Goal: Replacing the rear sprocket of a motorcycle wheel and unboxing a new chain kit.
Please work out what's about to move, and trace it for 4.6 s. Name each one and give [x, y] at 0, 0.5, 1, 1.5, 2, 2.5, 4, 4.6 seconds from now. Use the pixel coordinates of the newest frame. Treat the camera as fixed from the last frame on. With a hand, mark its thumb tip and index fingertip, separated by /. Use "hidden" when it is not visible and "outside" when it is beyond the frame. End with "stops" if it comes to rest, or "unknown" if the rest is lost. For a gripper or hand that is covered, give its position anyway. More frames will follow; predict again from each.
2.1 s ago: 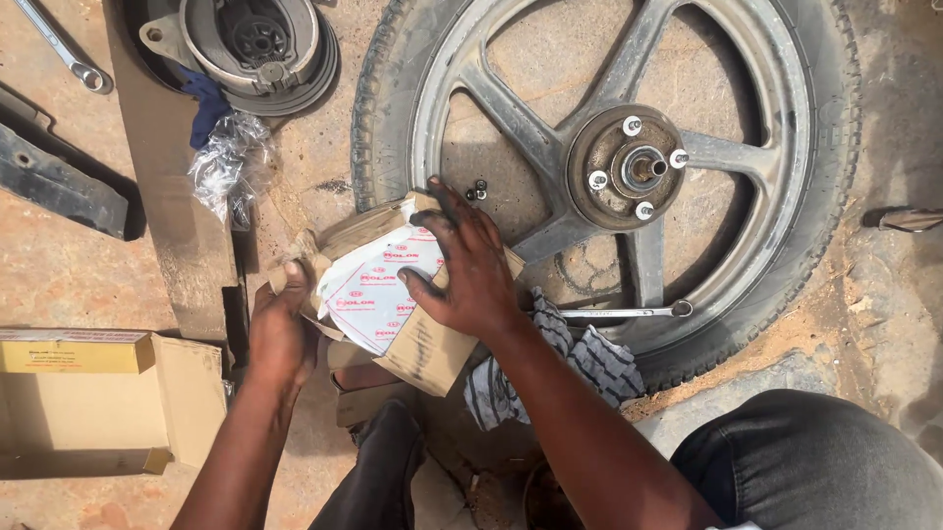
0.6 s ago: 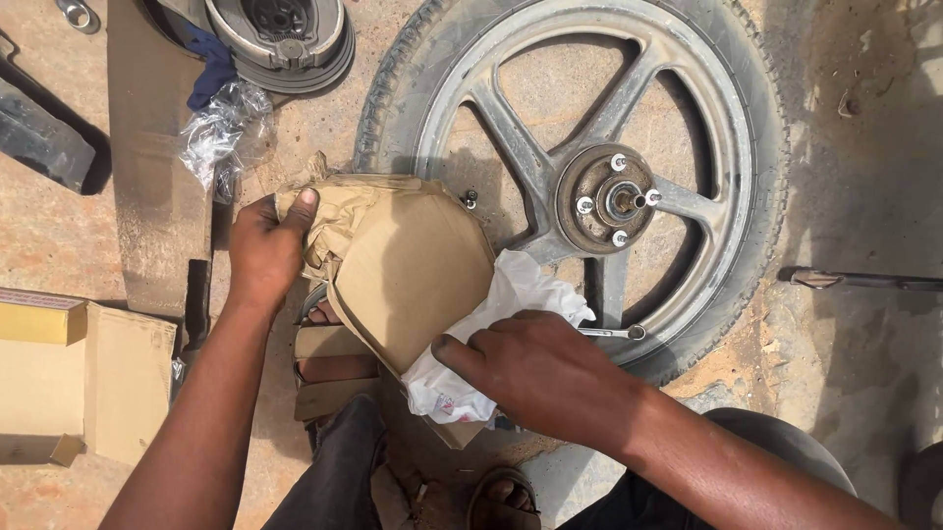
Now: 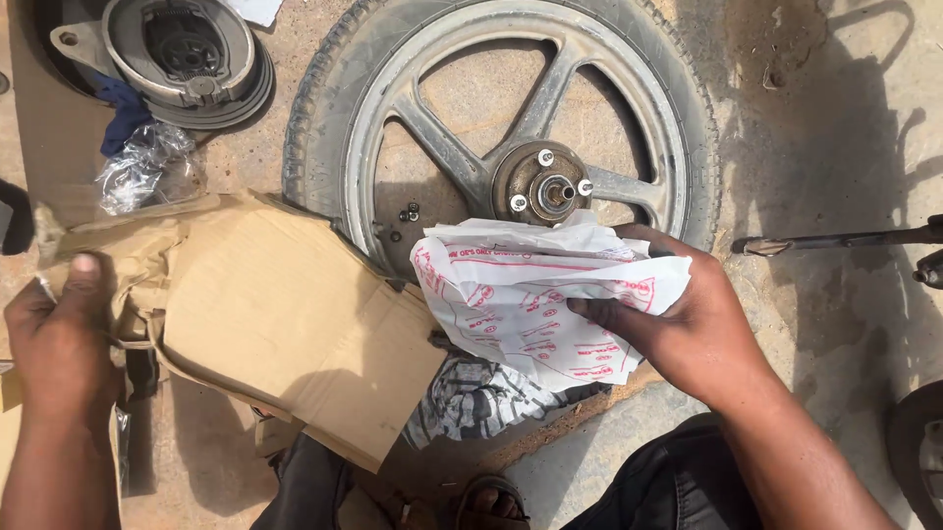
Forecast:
brown cardboard packaging: [265, 317] [207, 309] [151, 301] stops
white printed plastic bag: [545, 302] [595, 281] [727, 343] [640, 441] [627, 468] [628, 465] [634, 461] [659, 454]
new drive chain: hidden hidden [539, 343] [539, 343] [539, 343] [554, 400] [571, 400] [611, 428]
right hand: [583, 310]/[586, 254] [629, 274]/[623, 244] [779, 349]/[762, 320] [684, 518]/[666, 503] [673, 484]/[658, 463] [672, 474]/[656, 457] [690, 485]/[672, 475] [686, 521]/[693, 512]

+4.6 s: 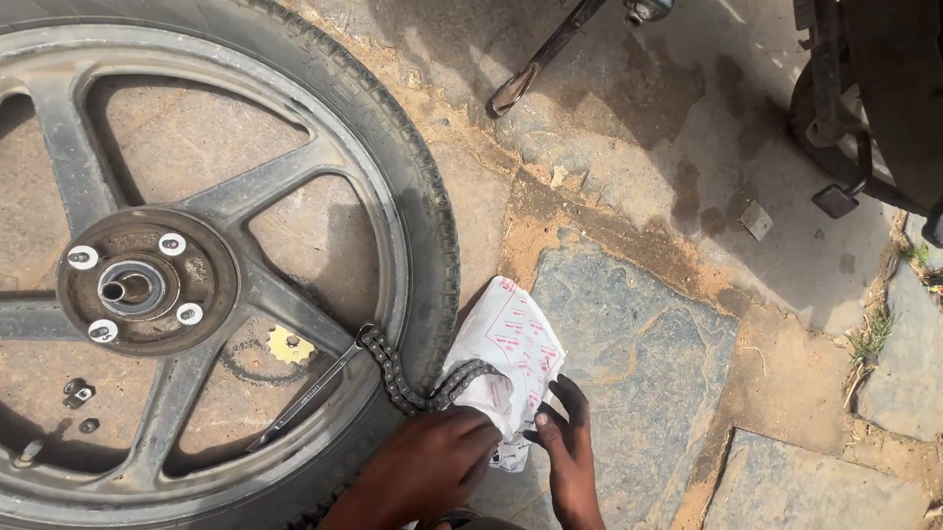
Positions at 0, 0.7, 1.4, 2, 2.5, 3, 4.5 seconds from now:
white printed plastic bag: [501, 361] [504, 344] [490, 387] [488, 389] [500, 368] [523, 391] [271, 499]
new drive chain: [420, 395] [502, 369] [479, 386] [478, 391] hidden hidden hidden
small gold sprocket: [290, 343] [290, 343] [275, 365] [321, 382] [493, 382] hidden hidden
left hand: [471, 449]/[484, 424] [522, 425]/[510, 405] [259, 378]/[245, 357] [324, 404]/[297, 345] [494, 402]/[478, 362] [461, 487]/[475, 387] unknown
right hand: [552, 411]/[571, 382] [543, 397]/[535, 389] [553, 402]/[539, 387] [549, 404]/[539, 389] [550, 397]/[542, 385] [633, 386]/[616, 379] [228, 364]/[237, 350]

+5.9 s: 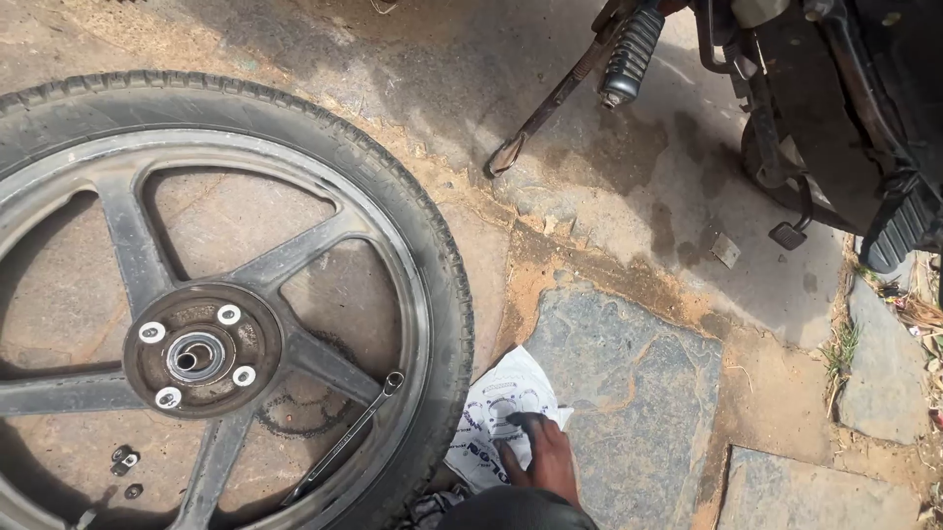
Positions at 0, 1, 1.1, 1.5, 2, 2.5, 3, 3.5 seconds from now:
white printed plastic bag: [504, 415] [558, 341] [262, 513] hidden hidden hidden outside [338, 204]
left hand: [60, 441]/[61, 405] outside outside unknown
right hand: [489, 460]/[498, 431] [615, 328]/[626, 313] [497, 344]/[496, 274] outside [102, 392]/[41, 367] outside outside [560, 195]/[586, 164]

